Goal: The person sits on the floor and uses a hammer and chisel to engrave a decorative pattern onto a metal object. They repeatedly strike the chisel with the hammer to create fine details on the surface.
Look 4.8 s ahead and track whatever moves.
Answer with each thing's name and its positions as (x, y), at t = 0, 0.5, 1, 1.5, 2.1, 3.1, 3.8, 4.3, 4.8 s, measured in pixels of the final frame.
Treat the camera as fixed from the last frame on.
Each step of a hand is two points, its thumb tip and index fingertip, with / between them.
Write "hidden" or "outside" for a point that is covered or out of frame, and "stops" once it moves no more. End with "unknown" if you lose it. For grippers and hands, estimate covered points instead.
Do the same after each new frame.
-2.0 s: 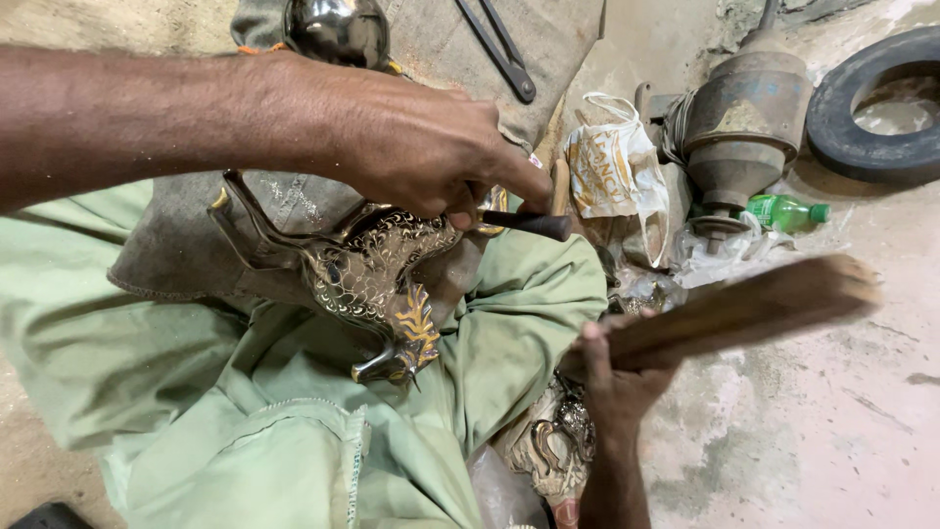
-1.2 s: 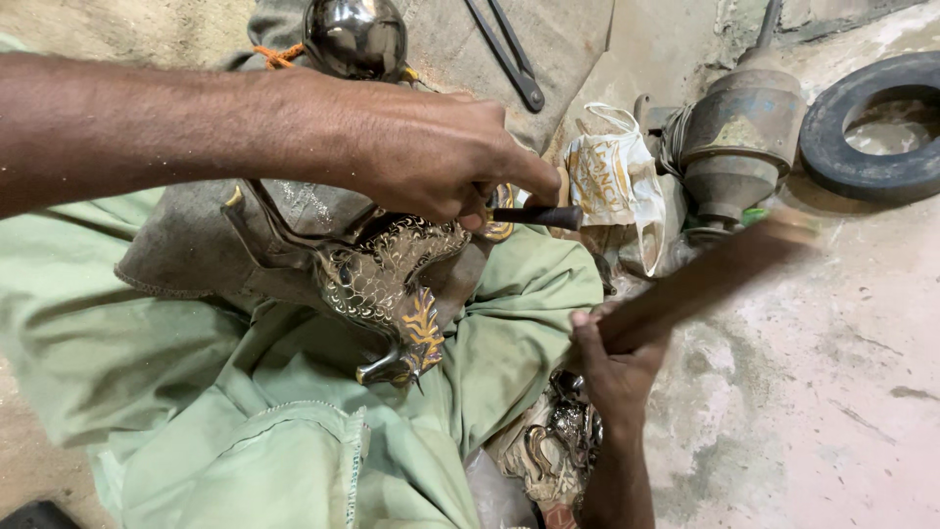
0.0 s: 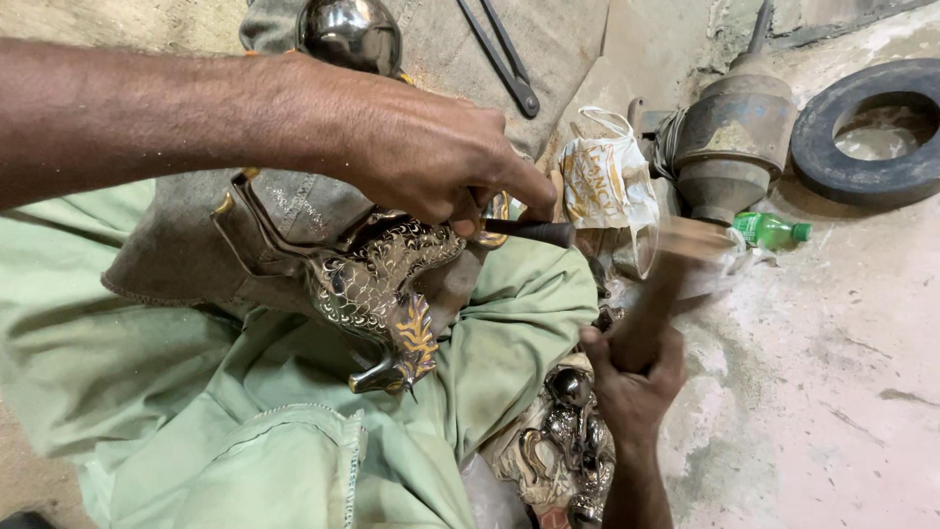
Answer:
wooden mallet stick: (661, 297) (640, 298) (559, 339) (550, 312) (542, 263) (360, 120) (394, 47) (436, 82) (352, 8)
dark-handled engraving chisel: (527, 231) (588, 121) (538, 182) (425, 212) (373, 39) hidden (220, 170) (248, 185) (240, 184)
left hand: (473, 231)/(543, 219) (547, 161)/(608, 105) (498, 263)/(545, 175) (419, 301)/(441, 202) (391, 79)/(355, 2) (280, 203)/(221, 163) (278, 209)/(194, 130) (287, 217)/(216, 138) (289, 222)/(221, 145)
right hand: (589, 331)/(615, 328) (571, 338)/(615, 328) (492, 348)/(510, 338) (479, 338)/(498, 332) (441, 331)/(463, 314) (573, 156)/(602, 101) (649, 76)/(620, 46) (658, 87)/(625, 51) (655, 123)/(635, 69)

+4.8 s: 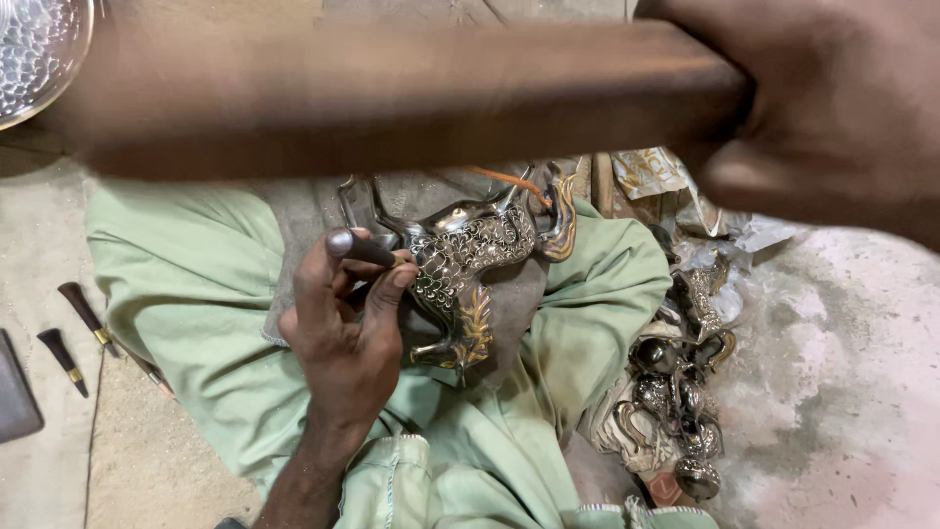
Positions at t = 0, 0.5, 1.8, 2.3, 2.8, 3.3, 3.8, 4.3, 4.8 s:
wooden mallet stick: (426, 100) (505, 161) (523, 78) (577, 99) (564, 88) (651, 52) (562, 144) (581, 128) (601, 72)
dark-handled engraving chisel: (367, 251) (376, 253) (344, 219) (447, 187) (449, 185) (455, 190) (460, 201) (464, 190) (465, 189)
left hand: (403, 271)/(353, 228) (405, 272)/(373, 248) (404, 243)/(347, 190) (439, 237)/(435, 150) (449, 236)/(442, 154) (451, 238)/(452, 159) (445, 239)/(451, 162) (448, 238)/(475, 159) (448, 239)/(471, 161)
right hand: (696, 129)/(669, 92) (691, 130)/(664, 91) (687, 138)/(680, 65) (673, 138)/(669, 62) (643, 141)/(647, 83) (661, 148)/(656, 92) (660, 152)/(667, 94) (655, 148)/(663, 97) (654, 169)/(647, 119)

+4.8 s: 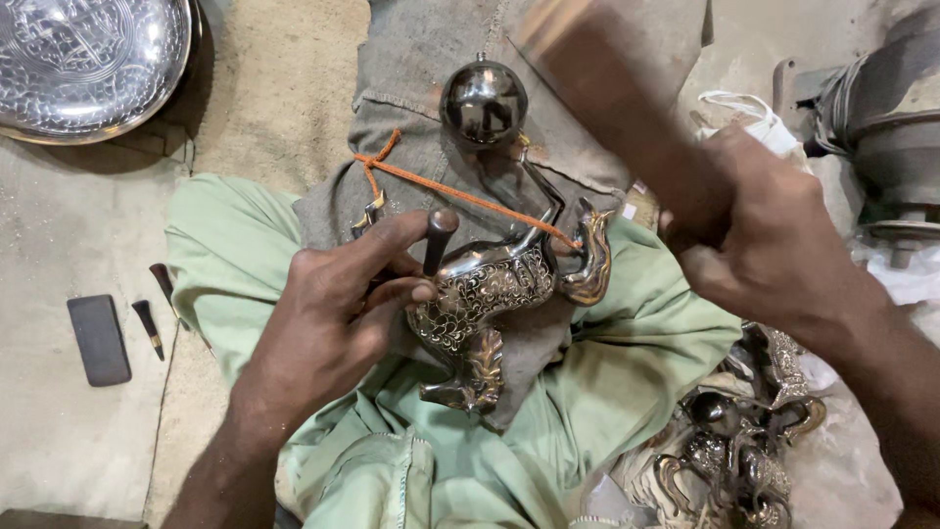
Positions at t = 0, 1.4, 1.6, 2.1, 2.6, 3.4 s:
wooden mallet stick: (629, 115) (662, 112) (634, 141) (661, 143) (609, 213) (605, 228)
dark-handled engraving chisel: (438, 244) (480, 219) (480, 220) (484, 229) (480, 233) (486, 239)
left hand: (419, 292)/(443, 218) (459, 275)/(470, 194) (457, 276)/(473, 199) (454, 278)/(483, 201) (447, 282)/(477, 204) (447, 282)/(491, 209)
right hand: (686, 228)/(677, 172) (659, 242)/(670, 156) (664, 252)/(674, 184) (653, 279)/(665, 213) (646, 280)/(667, 212) (647, 299)/(666, 236)

